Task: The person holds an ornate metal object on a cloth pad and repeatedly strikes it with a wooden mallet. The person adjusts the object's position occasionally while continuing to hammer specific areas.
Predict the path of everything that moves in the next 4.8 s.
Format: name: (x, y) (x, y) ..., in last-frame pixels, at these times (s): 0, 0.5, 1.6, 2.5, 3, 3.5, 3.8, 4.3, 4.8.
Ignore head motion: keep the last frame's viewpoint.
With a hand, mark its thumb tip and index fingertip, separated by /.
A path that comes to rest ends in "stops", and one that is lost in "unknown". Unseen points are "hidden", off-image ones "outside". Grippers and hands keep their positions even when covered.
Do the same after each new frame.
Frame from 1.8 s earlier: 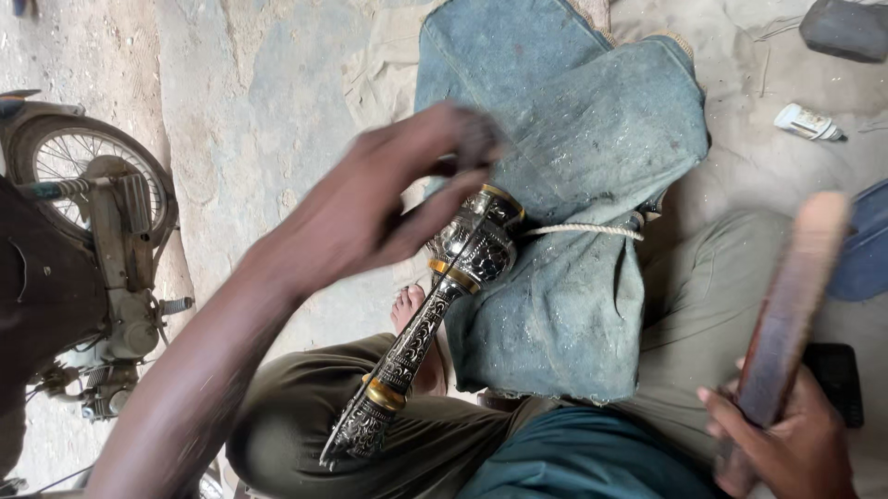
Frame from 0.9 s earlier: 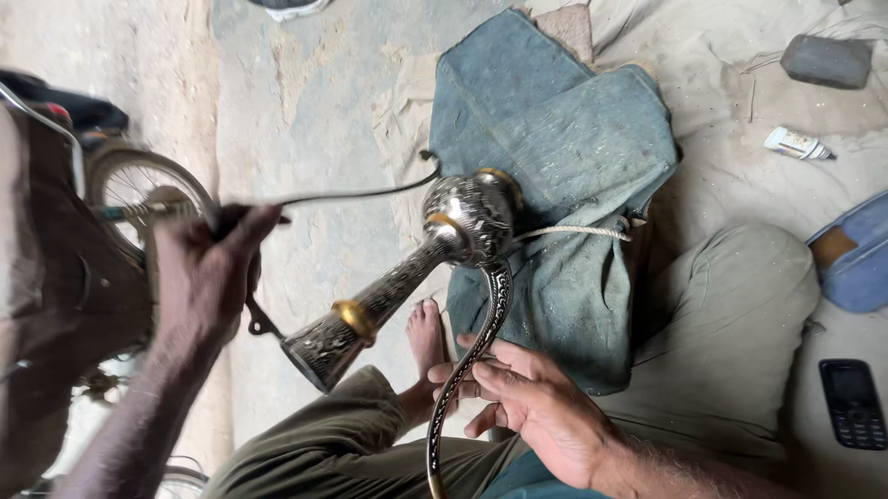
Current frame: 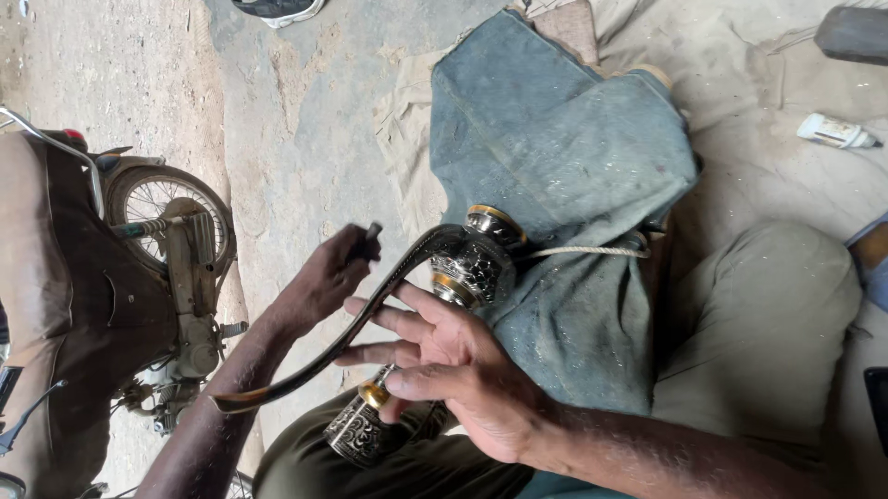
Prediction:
ornate engraved metal ewer: (447, 294) (433, 283) (419, 285) (428, 276) (424, 291) (422, 291) stops
wooden mallet stick: hidden hidden (811, 307) (773, 268) (752, 247) (673, 294) (766, 306) (679, 304) (753, 314)
small dark metal chisel: (369, 241) (421, 122) (495, 190) (505, 188) (504, 209) (500, 216) stops
left hand: (371, 263)/(378, 245) (424, 147)/(431, 138) (480, 217)/(508, 187) (486, 216)/(522, 179) (481, 229)/(518, 202) (481, 235)/(517, 210) stops

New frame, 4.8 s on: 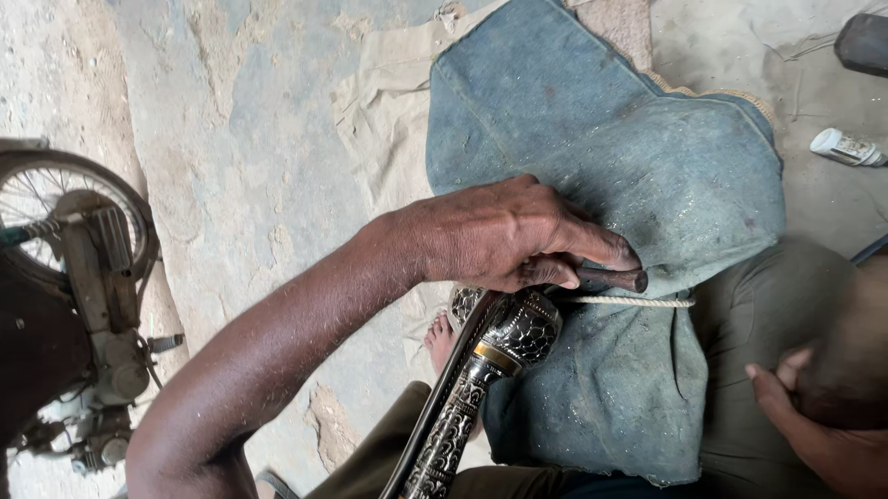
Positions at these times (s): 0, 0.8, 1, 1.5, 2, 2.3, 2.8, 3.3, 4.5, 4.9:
ornate engraved metal ewer: (490, 363) (493, 365) (494, 368) (497, 368) (495, 366) (496, 367) (495, 367) (495, 373) (487, 384) (488, 383)
wooden mallet stick: (849, 353) (839, 412) (877, 408) (721, 232) (746, 199) (731, 230) (748, 227) (781, 235) (849, 263) outside
small dark metal chisel: (610, 279) (578, 228) (553, 218) (546, 235) (552, 234) (554, 238) (561, 237) (564, 246) (564, 267) (566, 267)
left hand: (581, 293)/(635, 264) (568, 253)/(605, 208) (548, 258)/(553, 222) (540, 272)/(559, 214) (546, 270)/(570, 215) (545, 270)/(572, 214) (548, 272)/(580, 221) (549, 277)/(585, 231) (549, 291)/(591, 247) (549, 291)/(589, 252)
right hand: (766, 394)/(772, 361) (792, 362)/(802, 358) (809, 340)/(823, 336) (823, 264)/(808, 258) (808, 267)/(795, 253) (803, 271)/(792, 253) (807, 278)/(798, 252) (791, 282)/(799, 256) (827, 330)/(824, 297) (841, 337)/(834, 304)

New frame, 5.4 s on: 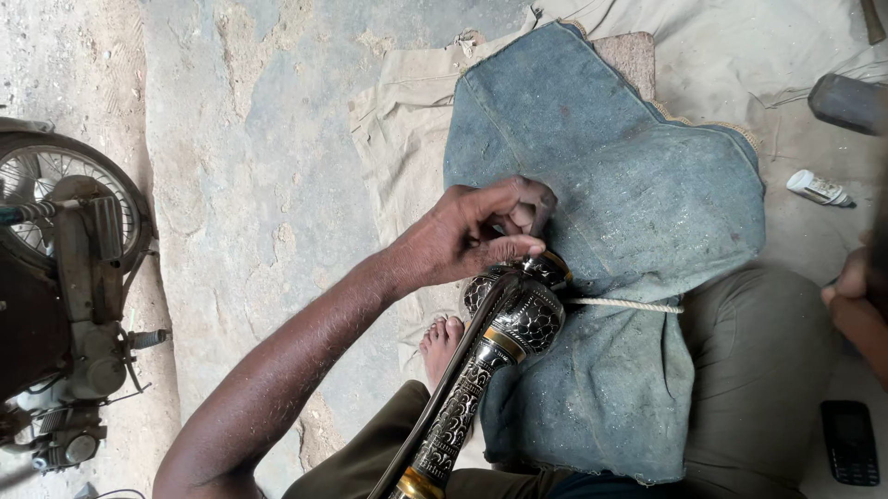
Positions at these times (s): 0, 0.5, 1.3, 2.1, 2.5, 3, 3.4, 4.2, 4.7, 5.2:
wooden mallet stick: (878, 256) (703, 217) (752, 183) (703, 232) (838, 355) (840, 360) (732, 332) (725, 306) (861, 345) (832, 240)
small dark metal chisel: (538, 222) (543, 222) (542, 227) (542, 233) (598, 237) (628, 282) (618, 275) (588, 259) (563, 239) (550, 242)
left hand: (532, 248)/(546, 202) (537, 256)/(554, 203) (536, 258)/(554, 217) (532, 260)/(555, 221) (579, 257)/(610, 225) (599, 300)/(652, 275) (593, 290)/(629, 263) (567, 274)/(605, 253) (553, 264)/(584, 229) (535, 269)/(560, 244)
right hand: (817, 312)/(807, 285) (787, 254)/(776, 228) (780, 271)/(774, 208) (778, 284)/(769, 252) (785, 341)/(795, 339) (749, 392)/(778, 376) (742, 380)/(765, 365) (763, 361)/(786, 321) (773, 345)/(791, 302) (765, 313)/(773, 271)

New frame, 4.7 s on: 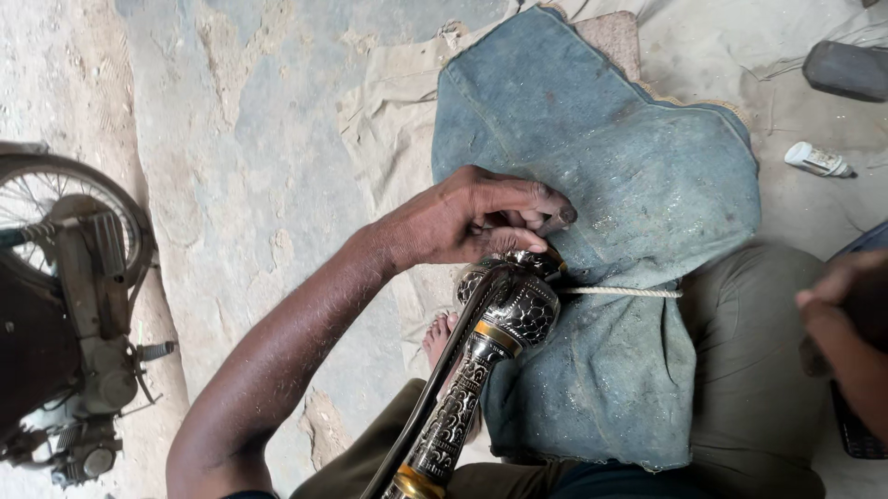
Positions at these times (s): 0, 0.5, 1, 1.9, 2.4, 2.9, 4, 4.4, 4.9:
ornate engraved metal ewer: (491, 345) (490, 343) (490, 350) (497, 372) (478, 346) (443, 322) (467, 363) (474, 355) (490, 368)
wooden mallet stick: (863, 312) (827, 206) (709, 232) outside hidden hidden hidden hidden hidden
small dark metal chisel: (554, 223) (540, 227) (537, 228) (460, 350) (355, 286) (338, 210) (342, 306) (345, 308) (372, 277)
left hand: (545, 249)/(574, 212) (527, 255)/(550, 228) (526, 255)/(541, 229) (482, 395)/(490, 315) (390, 322)/(398, 293) (361, 260)/(370, 245) (382, 326)/(393, 313) (382, 325)/(394, 310) (383, 300)/(397, 272)
right hand: (775, 318)/(792, 274) (765, 286)/(771, 242) (803, 281)/(800, 242) outside outside outside (615, 428)/(603, 397) (601, 411)/(596, 359) (668, 292)/(657, 274)

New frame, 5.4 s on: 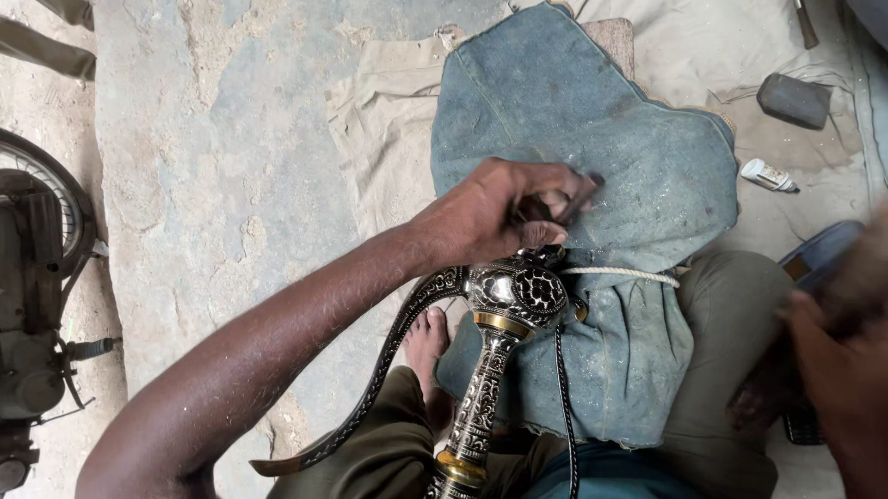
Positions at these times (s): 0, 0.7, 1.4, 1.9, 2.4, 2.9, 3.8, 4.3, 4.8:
wooden mallet stick: (826, 319) (793, 322) (694, 340) (750, 336) (705, 346) (707, 345) (800, 392) (791, 404) (788, 199)
small dark metal chisel: (580, 197) (617, 246) (613, 251) (620, 253) (616, 261) (616, 265) (620, 268) (542, 205) (512, 217)
left hand: (570, 242)/(572, 216) (600, 266)/(642, 234) (602, 264)/(640, 235) (598, 273)/(643, 243) (596, 272)/(637, 245) (598, 275)/(645, 258) (600, 272)/(647, 255) (536, 241)/(549, 202) (515, 249)/(518, 219)
right hand: (779, 305)/(801, 291) (712, 422)/(741, 372) (697, 414)/(730, 370) (694, 410)/(729, 374) (681, 424)/(711, 383) (687, 416)/(729, 379) (684, 427)/(722, 410) (705, 395)/(715, 387) (777, 282)/(785, 250)

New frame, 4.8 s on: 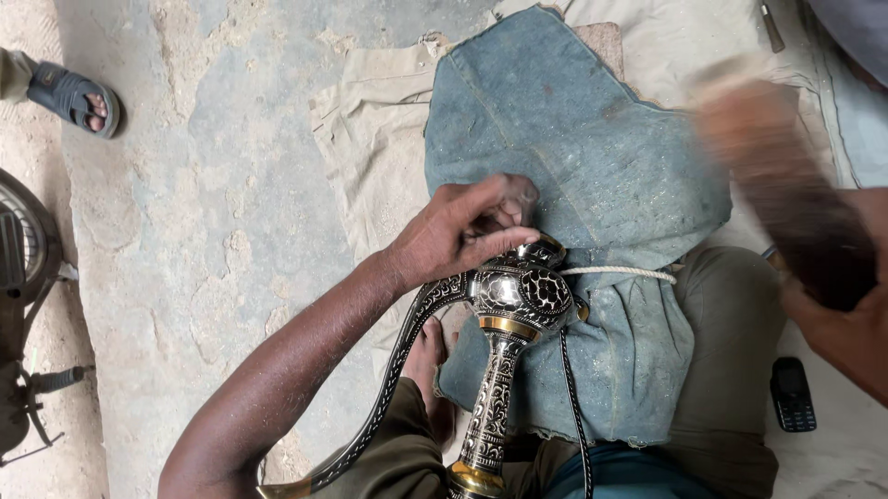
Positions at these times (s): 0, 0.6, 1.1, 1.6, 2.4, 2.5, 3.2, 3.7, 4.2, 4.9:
wooden mallet stick: (784, 187) (681, 231) (688, 229) (730, 218) (752, 229) (681, 251) (719, 259) (757, 250) (701, 264) (806, 260)
small dark metal chisel: (527, 211) (538, 220) (546, 220) (549, 226) (550, 234) (547, 236) (557, 238) (590, 232) (583, 235) (594, 239)
left hand: (532, 243)/(533, 213) (538, 244)/(553, 199) (539, 248)/(560, 202) (539, 250)/(564, 207) (538, 253)/(565, 219) (539, 254)/(567, 219) (553, 257)/(574, 226) (574, 259)/(593, 214) (574, 257)/(596, 219) (574, 259)/(606, 225)
right hand: (779, 266)/(786, 235) (777, 273)/(767, 221) (757, 276)/(762, 224) (758, 282)/(763, 242) (753, 276)/(757, 248) (757, 278)/(759, 252) (761, 296)/(770, 257) (766, 322)/(789, 290) (749, 314)/(768, 283) (744, 309)/(757, 293)

